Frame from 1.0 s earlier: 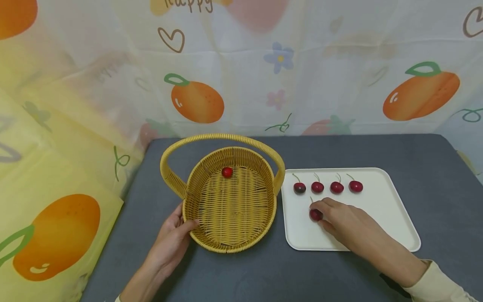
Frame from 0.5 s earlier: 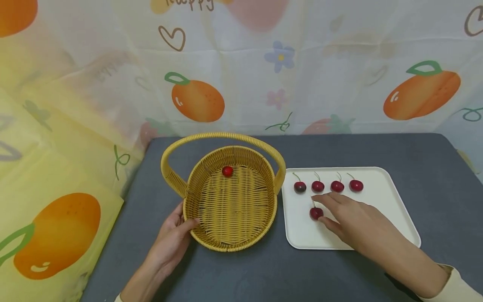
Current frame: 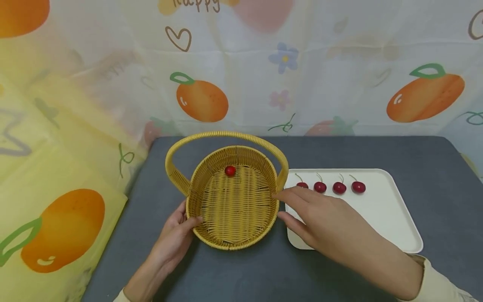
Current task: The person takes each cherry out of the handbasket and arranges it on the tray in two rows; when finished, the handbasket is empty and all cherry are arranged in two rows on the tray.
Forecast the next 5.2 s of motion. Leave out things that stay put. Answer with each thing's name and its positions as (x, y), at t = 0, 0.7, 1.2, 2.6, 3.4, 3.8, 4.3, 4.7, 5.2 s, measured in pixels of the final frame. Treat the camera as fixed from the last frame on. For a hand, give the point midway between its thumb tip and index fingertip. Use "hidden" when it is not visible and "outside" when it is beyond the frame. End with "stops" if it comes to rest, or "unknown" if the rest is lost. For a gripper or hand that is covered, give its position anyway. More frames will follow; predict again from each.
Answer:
red cherry with stem: (230, 171) hidden hidden hidden (299, 202) (351, 201) (350, 209) stops
right hand: (272, 207) (209, 176) (215, 176) (215, 177) (293, 211) (336, 207) (345, 217) (343, 219) (340, 219)

